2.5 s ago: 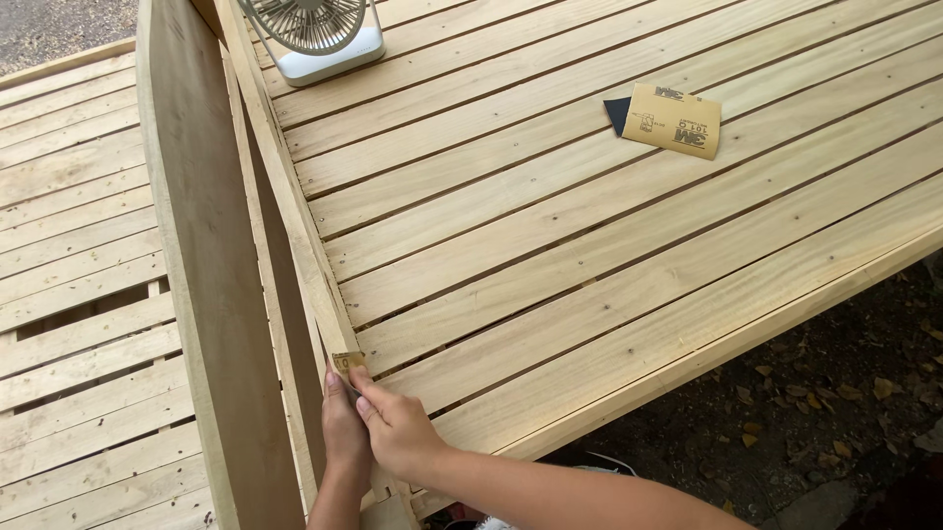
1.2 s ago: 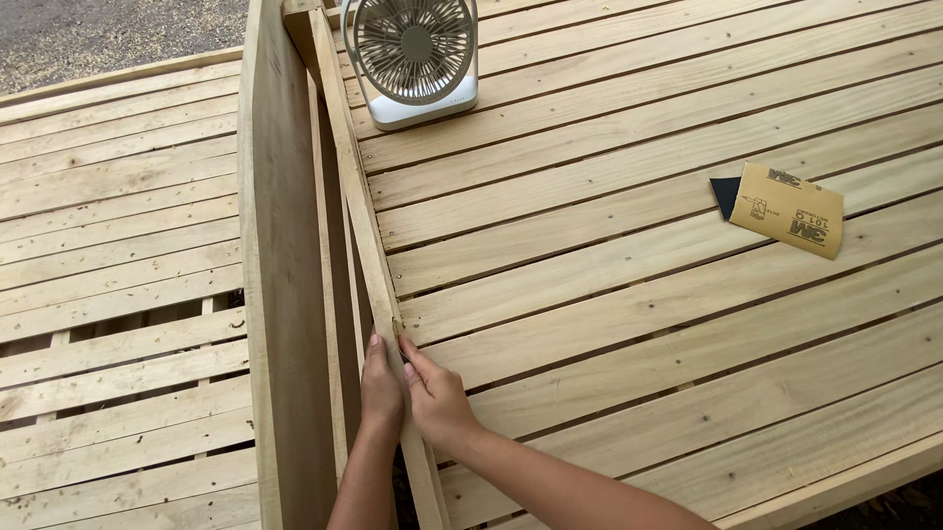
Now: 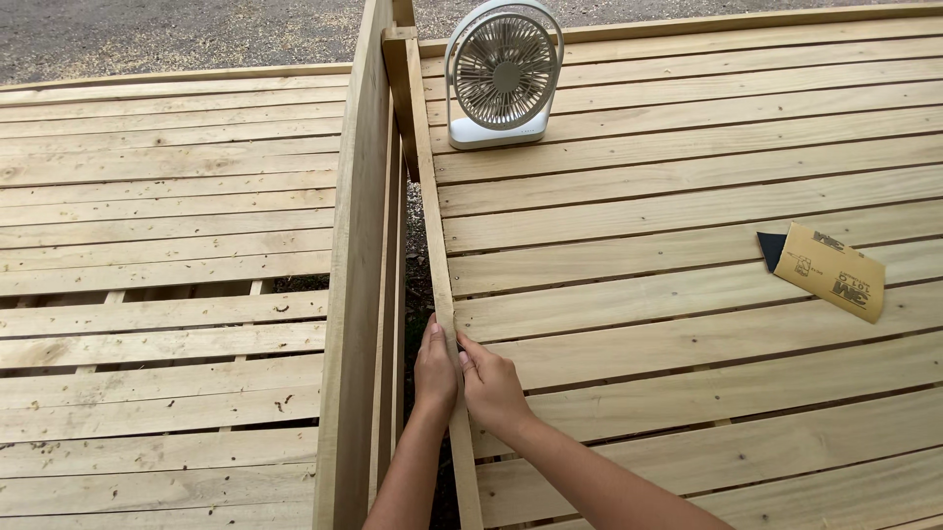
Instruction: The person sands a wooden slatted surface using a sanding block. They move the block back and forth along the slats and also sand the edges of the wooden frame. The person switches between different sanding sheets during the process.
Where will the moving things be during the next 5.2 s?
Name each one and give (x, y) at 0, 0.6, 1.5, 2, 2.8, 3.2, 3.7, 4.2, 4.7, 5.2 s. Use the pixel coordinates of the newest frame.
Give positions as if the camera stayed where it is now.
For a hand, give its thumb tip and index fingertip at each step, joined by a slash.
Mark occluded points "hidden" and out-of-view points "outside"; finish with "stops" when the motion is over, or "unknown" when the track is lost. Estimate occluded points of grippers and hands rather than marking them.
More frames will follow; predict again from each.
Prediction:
small folded sandpaper piece, black with tan backing: (458, 342) (457, 341) (476, 283) (449, 287) (455, 292) (456, 289) (451, 297) (458, 307) (461, 318) (461, 327)
left hand: (432, 325)/(439, 309) (431, 328)/(440, 313) (423, 316)/(423, 303) (430, 301)/(432, 290) stops
right hand: (463, 353)/(458, 330) (462, 351)/(454, 331) (482, 280)/(465, 279) (450, 305)/(447, 289) (459, 304)/(449, 294) (460, 301)/(452, 288) (459, 308)/(451, 288) (467, 323)/(458, 306) (464, 321)/(457, 304) (464, 334)/(459, 315)

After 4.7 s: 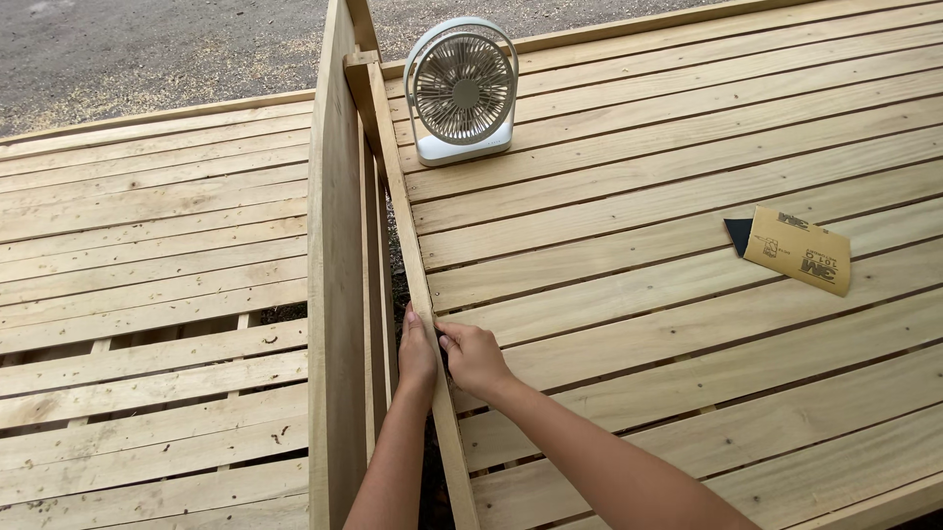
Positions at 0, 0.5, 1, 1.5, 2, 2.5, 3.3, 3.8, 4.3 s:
small folded sandpaper piece, black with tan backing: (438, 330) (438, 339) (432, 340) (446, 426) (422, 314) (413, 233) (433, 275) (415, 342) (424, 305)
left hand: (410, 313)/(416, 301) (410, 316)/(415, 305) (403, 322)/(412, 314) (397, 331)/(405, 338) (369, 338)/(389, 317) (368, 348)/(376, 329) (388, 340)/(393, 319) (340, 361)/(375, 308) (427, 305)/(419, 295)
right hand: (440, 332)/(433, 317) (442, 346)/(435, 327) (440, 357)/(433, 334) (457, 459)/(443, 431) (419, 332)/(402, 312) (409, 248)/(393, 235) (436, 295)/(413, 282) (428, 321)/(415, 325) (446, 247)/(433, 245)

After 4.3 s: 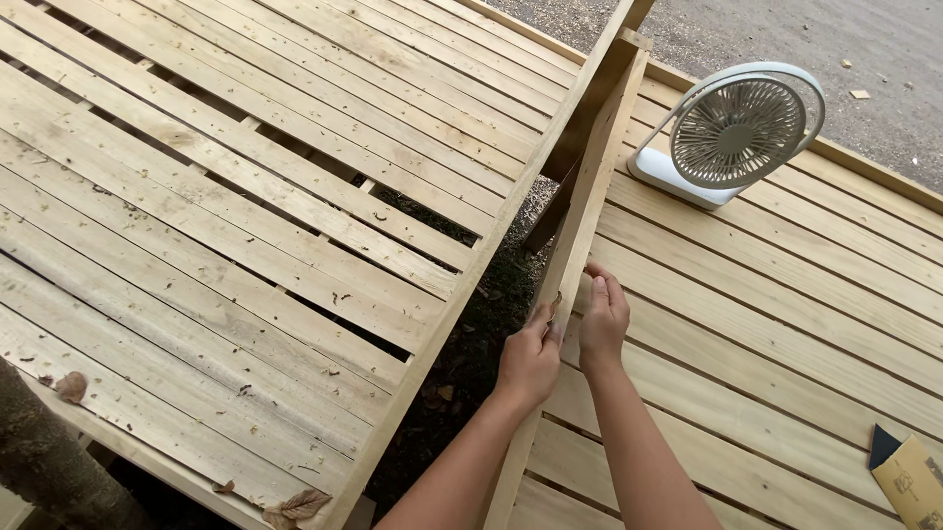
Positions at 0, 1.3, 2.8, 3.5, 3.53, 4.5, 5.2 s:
small folded sandpaper piece, black with tan backing: (553, 315) (569, 254) (552, 230) (612, 241) (602, 232) (596, 209) (589, 199)
left hand: (559, 319)/(550, 301) (572, 266)/(559, 241) (548, 206)/(542, 223) (567, 238)/(556, 222) (565, 239)/(558, 225) (564, 246)/(562, 235) (562, 246)/(558, 236)
right hand: (602, 279)/(589, 266) (579, 312)/(576, 287) (569, 272)/(585, 248) (615, 261)/(620, 243) (607, 253)/(614, 234) (583, 220)/(592, 209) (582, 220)/(593, 206)

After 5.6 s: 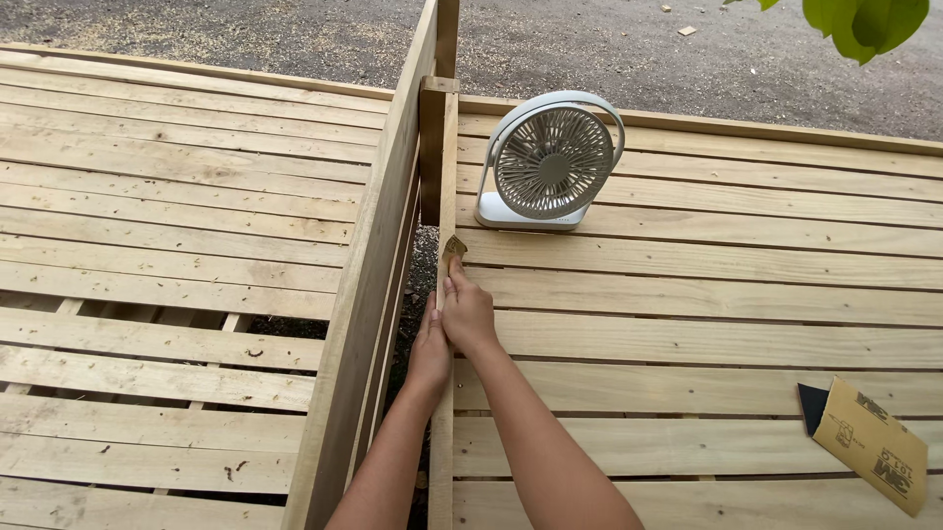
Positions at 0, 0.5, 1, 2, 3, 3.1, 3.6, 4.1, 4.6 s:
small folded sandpaper piece, black with tan backing: (454, 253) (453, 264) (455, 255) (445, 301) (429, 365) (432, 461) (537, 328) (531, 359) (555, 345)
left hand: (434, 308)/(434, 290) (433, 308)/(433, 292) (433, 309)/(435, 291) (401, 356)/(428, 336) (367, 458)/(391, 422) (354, 453)/(382, 416) (377, 448)/(381, 420) (471, 427)/(426, 387) (471, 434)/(424, 389)
right hand: (445, 267)/(448, 245) (448, 279)/(453, 258) (447, 283)/(451, 265) (445, 338)/(447, 310) (442, 401)/(434, 370) (452, 509)/(440, 465) (532, 360)/(529, 339) (515, 407)/(523, 360) (539, 381)/(558, 333)

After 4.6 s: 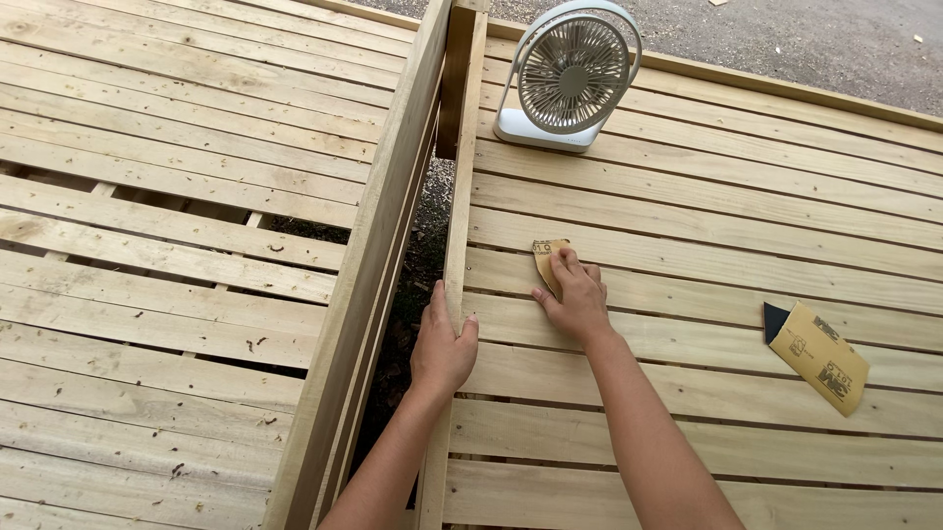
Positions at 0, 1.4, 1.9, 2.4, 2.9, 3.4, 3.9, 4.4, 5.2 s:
small folded sandpaper piece, black with tan backing: (551, 264) (496, 290) (486, 293) (487, 289) (513, 303) (513, 293) (520, 298) (515, 299) (510, 293)
left hand: (471, 321)/(432, 283) (470, 299)/(440, 257) stops
right hand: (533, 293)/(556, 254) (505, 319)/(501, 291) (493, 323)/(494, 294) (480, 323)/(477, 295) (515, 321)/(518, 293) (507, 292)/(528, 268) (507, 290)/(526, 285) (503, 299)/(525, 296) (509, 287)/(513, 284)

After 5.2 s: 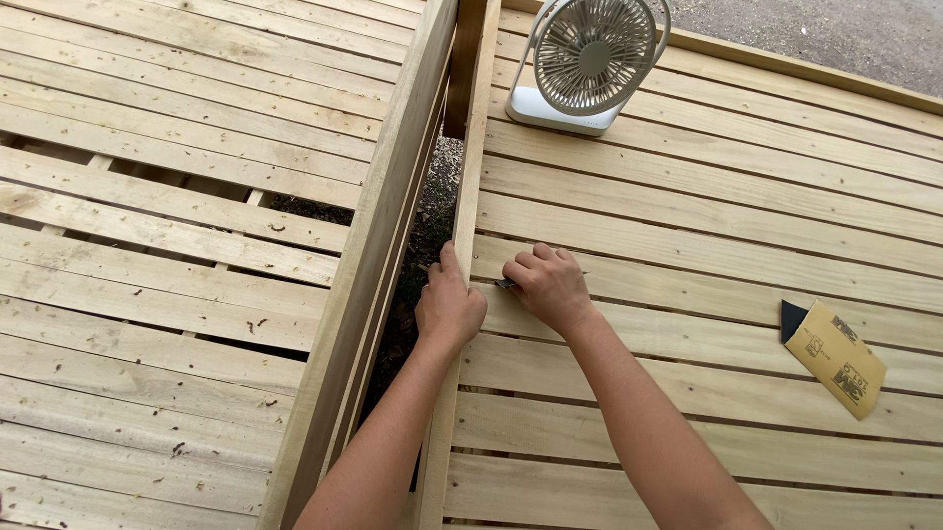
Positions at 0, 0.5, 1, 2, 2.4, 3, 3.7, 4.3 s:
right hand: (512, 277)/(516, 274) (508, 280)/(518, 275) (511, 280)/(518, 278) (510, 280)/(523, 279) (508, 280)/(517, 278) (533, 281)/(532, 286) (513, 277)/(516, 275) (491, 281)/(492, 279)

